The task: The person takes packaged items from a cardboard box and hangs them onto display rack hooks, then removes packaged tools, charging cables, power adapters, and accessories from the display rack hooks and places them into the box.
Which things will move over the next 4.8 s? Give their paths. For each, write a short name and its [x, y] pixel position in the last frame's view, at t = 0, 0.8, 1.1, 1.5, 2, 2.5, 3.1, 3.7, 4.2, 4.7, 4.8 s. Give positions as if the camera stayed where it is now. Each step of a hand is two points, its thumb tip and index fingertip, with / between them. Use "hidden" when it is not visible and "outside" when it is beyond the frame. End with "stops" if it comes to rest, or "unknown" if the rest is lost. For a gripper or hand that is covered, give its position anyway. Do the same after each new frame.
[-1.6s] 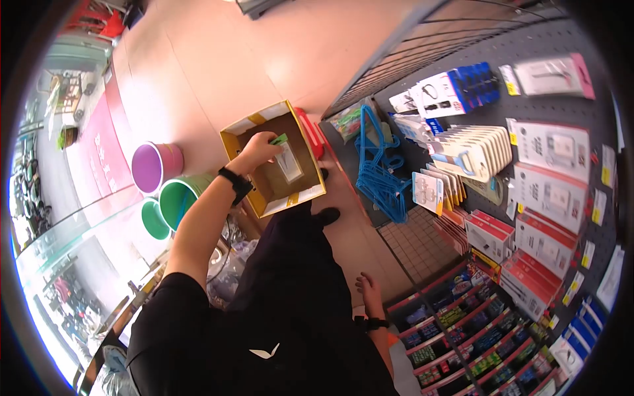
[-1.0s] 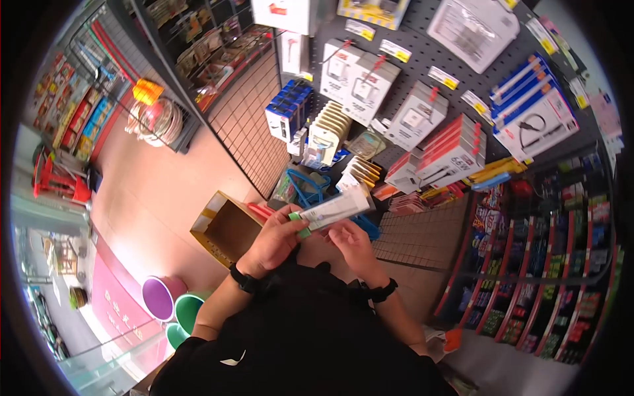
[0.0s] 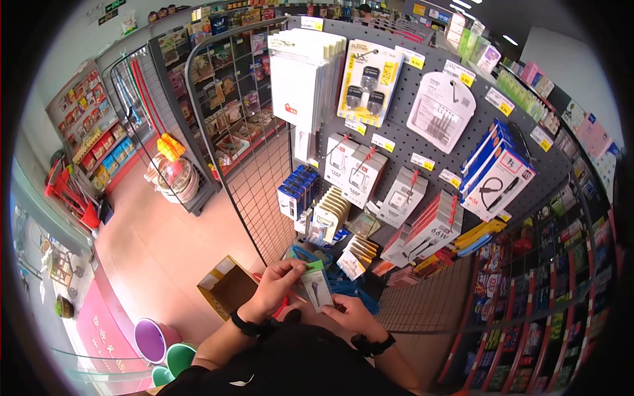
white package with green header: [316, 286] [394, 214] [416, 191] [444, 144] [440, 133] [442, 114] stops
left hand: [302, 269]/[309, 269] [257, 310]/[253, 305] [255, 323]/[254, 324] stops
right hand: [325, 309]/[326, 306] [378, 246]/[374, 241] [400, 222]/[394, 216] [426, 181]/[420, 181] [425, 163]/[418, 170] [427, 148]/[421, 151] [345, 332]/[348, 330] [350, 347]/[350, 347] stops

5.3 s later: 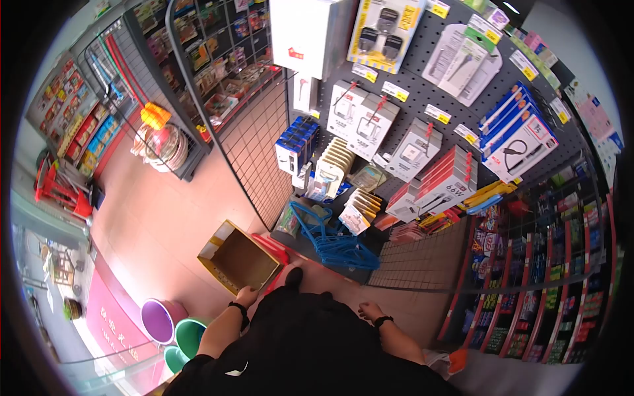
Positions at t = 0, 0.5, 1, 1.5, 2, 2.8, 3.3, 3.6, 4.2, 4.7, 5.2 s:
left hand: [257, 291]/[256, 292] [258, 291]/[257, 291] [251, 297]/[254, 291] [240, 288]/[238, 286] [246, 290]/[247, 288] [248, 287]/[245, 287] [248, 286]/[245, 285] [248, 285]/[244, 285] [249, 289]/[245, 287] [248, 294]/[243, 290] [257, 301]/[256, 301]
right hand: [359, 305]/[359, 307] [359, 302]/[359, 304] [360, 301]/[361, 302] [361, 303]/[361, 303] [361, 303]/[361, 305] [359, 301]/[358, 302] [358, 303]/[357, 305] [357, 306]/[355, 309] [358, 311]/[356, 312] [378, 291]/[373, 293] [479, 211]/[492, 210]

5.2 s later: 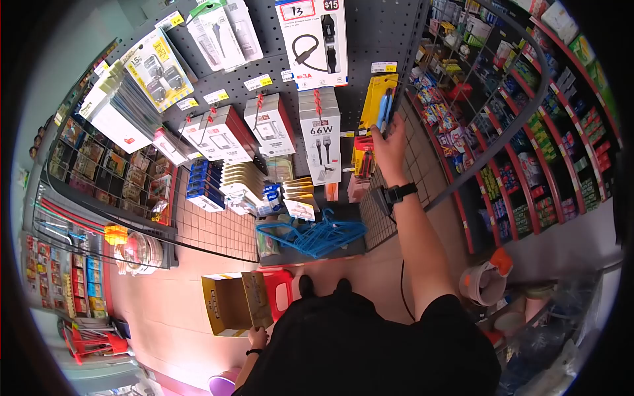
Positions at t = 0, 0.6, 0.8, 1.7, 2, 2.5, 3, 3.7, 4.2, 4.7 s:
blue utility knife on yellow card: [381, 107] [379, 110] [385, 115] [320, 225] [295, 239] [285, 240] [262, 263] [269, 295] [277, 294] [277, 294]
left hand: [262, 327]/[263, 328] [265, 332]/[266, 333] [263, 329]/[264, 329] [258, 299]/[259, 300] [271, 276]/[277, 267] [255, 279]/[253, 267] [220, 285]/[223, 280] [237, 294]/[241, 296] [250, 298]/[252, 298] [254, 306]/[252, 303]
right hand: [374, 126]/[392, 114] [369, 122]/[385, 117] [377, 127]/[390, 122] [325, 229]/[325, 223] [293, 249]/[290, 240] [257, 262]/[254, 252] [244, 274]/[239, 262] [270, 276]/[270, 266] [299, 282]/[301, 274] [339, 286]/[342, 283]

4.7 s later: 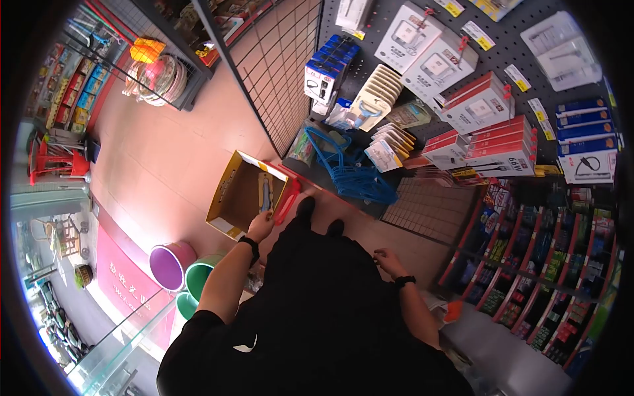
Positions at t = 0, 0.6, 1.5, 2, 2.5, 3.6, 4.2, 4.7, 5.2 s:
yellow cardboard box: [248, 197] [255, 202] [269, 212] [276, 212] stops
yellow utility knife on yellow card: [534, 169] [534, 169] [534, 169] [534, 169] [534, 169] [531, 167] [548, 201] [546, 229] [383, 196]
left hand: [276, 218]/[273, 211] [282, 237]/[267, 224] [290, 249]/[275, 241] [285, 246]/[280, 248] [276, 244]/[277, 244] [298, 233]/[298, 236] [297, 232]/[297, 236] [308, 217]/[308, 219] [383, 224]/[383, 220]
right hand: [376, 254]/[376, 251] [393, 261]/[390, 260] [394, 264]/[390, 264] [394, 256]/[391, 256] [394, 242]/[391, 241] [520, 171]/[525, 173] [542, 211]/[543, 194] [529, 244]/[543, 220] [381, 204]/[377, 203]

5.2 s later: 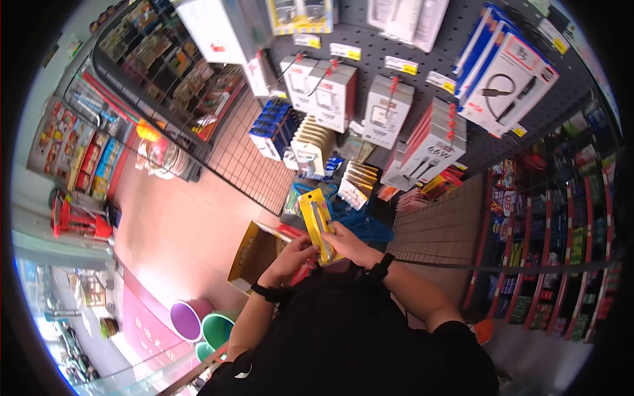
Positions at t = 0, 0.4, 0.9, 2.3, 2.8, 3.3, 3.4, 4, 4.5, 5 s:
yellow utility knife on yellow card: [320, 226] [277, 261] [263, 257] hidden hidden hidden hidden hidden hidden hidden
white 66W cable box: [433, 160] [433, 160] [433, 160] [432, 162] [433, 185] [408, 203] [400, 203] [367, 208] stops
left hand: [317, 249]/[322, 247] [276, 273]/[281, 270] [267, 275]/[270, 269] [412, 184]/[411, 158] [409, 196]/[408, 185] [376, 223]/[374, 207] [365, 236]/[366, 219] [342, 251]/[345, 239] [339, 250]/[342, 236] [338, 250]/[340, 235]
right hand: [321, 233]/[322, 234] [282, 263]/[284, 262] [280, 262]/[278, 262] [444, 177]/[451, 164] [446, 198]/[454, 187] [424, 213]/[431, 203] [418, 212]/[423, 203] [389, 214]/[392, 205] stops

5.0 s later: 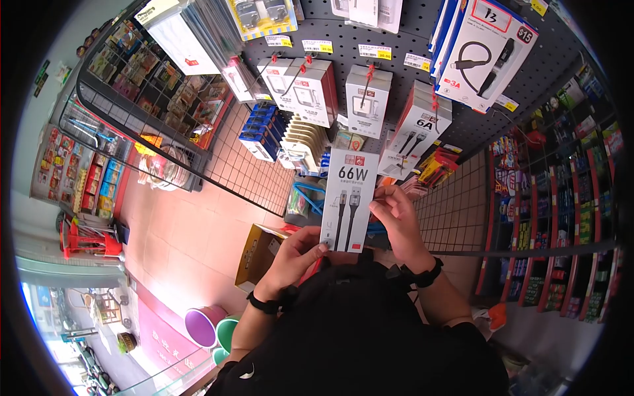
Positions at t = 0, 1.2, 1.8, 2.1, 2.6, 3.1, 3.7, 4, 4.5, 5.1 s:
white 66W cable box: [349, 200] [283, 227] [266, 266] [265, 267] [274, 251] hidden hidden hidden hidden hidden
white 6A cable box: [418, 136] [418, 136] [418, 136] [418, 136] [418, 136] [418, 136] [417, 138] [422, 151] [428, 162] [417, 178]
left hand: [327, 247]/[330, 232] [281, 264]/[287, 256] [266, 285]/[273, 287] [262, 289]/[266, 286] [279, 262]/[283, 258] [358, 200]/[361, 190] [404, 162]/[395, 133] [410, 163]/[405, 153] [410, 175]/[405, 169] [397, 190]/[393, 184]
right hand: [373, 206]/[376, 196] [308, 223]/[310, 215] [277, 259]/[277, 258] [275, 263]/[277, 260] [330, 227]/[329, 227] [442, 163]/[433, 157] [433, 155]/[439, 141] [437, 161]/[443, 151] [446, 178]/[451, 166] [431, 197]/[438, 185]

